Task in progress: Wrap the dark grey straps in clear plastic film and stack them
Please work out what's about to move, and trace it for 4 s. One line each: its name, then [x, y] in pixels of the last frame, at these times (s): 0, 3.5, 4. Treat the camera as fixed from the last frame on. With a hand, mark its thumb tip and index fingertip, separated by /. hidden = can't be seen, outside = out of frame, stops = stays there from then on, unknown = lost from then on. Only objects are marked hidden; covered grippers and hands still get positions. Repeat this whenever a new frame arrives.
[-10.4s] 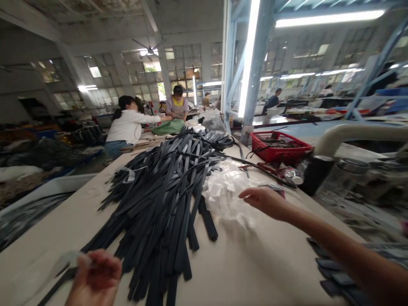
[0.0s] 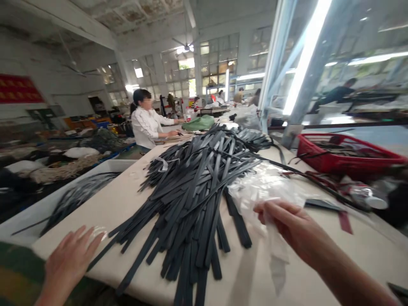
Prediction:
dark grey strap: hidden [158, 235] [156, 266]
clear plastic film piece: [275, 247] [97, 262] [93, 280]
left hand: [108, 229]/[110, 226] [114, 258]/[119, 252] [102, 280]/[101, 273]
right hand: [266, 202]/[258, 211] [187, 220]/[182, 222] [172, 258]/[170, 263]

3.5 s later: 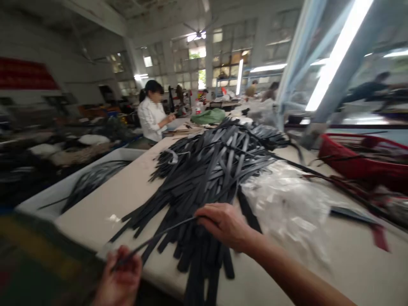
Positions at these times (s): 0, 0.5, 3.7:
dark grey strap: [167, 230] [165, 262] outside
clear plastic film piece: [106, 252] [102, 268] outside
left hand: [123, 249]/[128, 244] [111, 269]/[110, 263] outside
right hand: [199, 219]/[193, 219] [183, 257]/[180, 261] outside

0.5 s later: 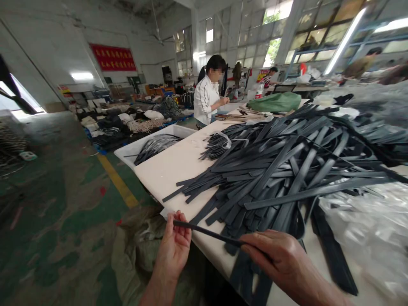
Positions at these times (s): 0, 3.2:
dark grey strap: [220, 236] outside
clear plastic film piece: [168, 214] outside
left hand: [173, 218]/[174, 213] outside
right hand: [245, 244]/[239, 245] outside

